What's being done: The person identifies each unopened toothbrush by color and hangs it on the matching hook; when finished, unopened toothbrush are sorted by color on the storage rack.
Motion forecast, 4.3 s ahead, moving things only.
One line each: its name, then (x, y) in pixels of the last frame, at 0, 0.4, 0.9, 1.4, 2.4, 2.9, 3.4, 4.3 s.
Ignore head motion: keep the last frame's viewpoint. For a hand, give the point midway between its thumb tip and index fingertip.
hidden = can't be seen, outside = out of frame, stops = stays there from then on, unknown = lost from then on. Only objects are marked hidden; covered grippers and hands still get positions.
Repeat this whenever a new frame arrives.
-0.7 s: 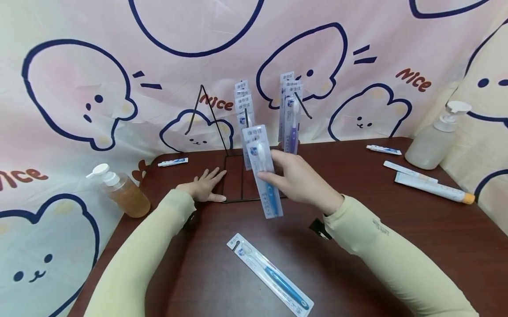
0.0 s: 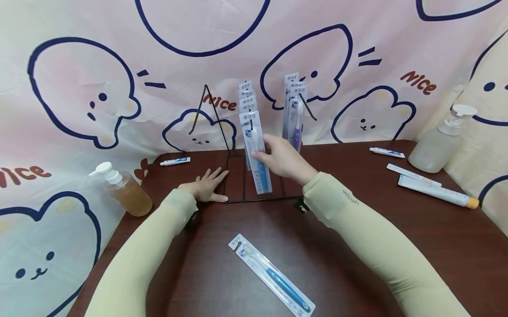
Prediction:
packaged blue toothbrush: (271, 275) (271, 275) (271, 275) (271, 275) (283, 259) (277, 195) (261, 167) (256, 150)
right hand: (246, 147) (242, 141) (262, 173) (262, 255) (283, 257) (268, 199) (252, 169) (247, 159)

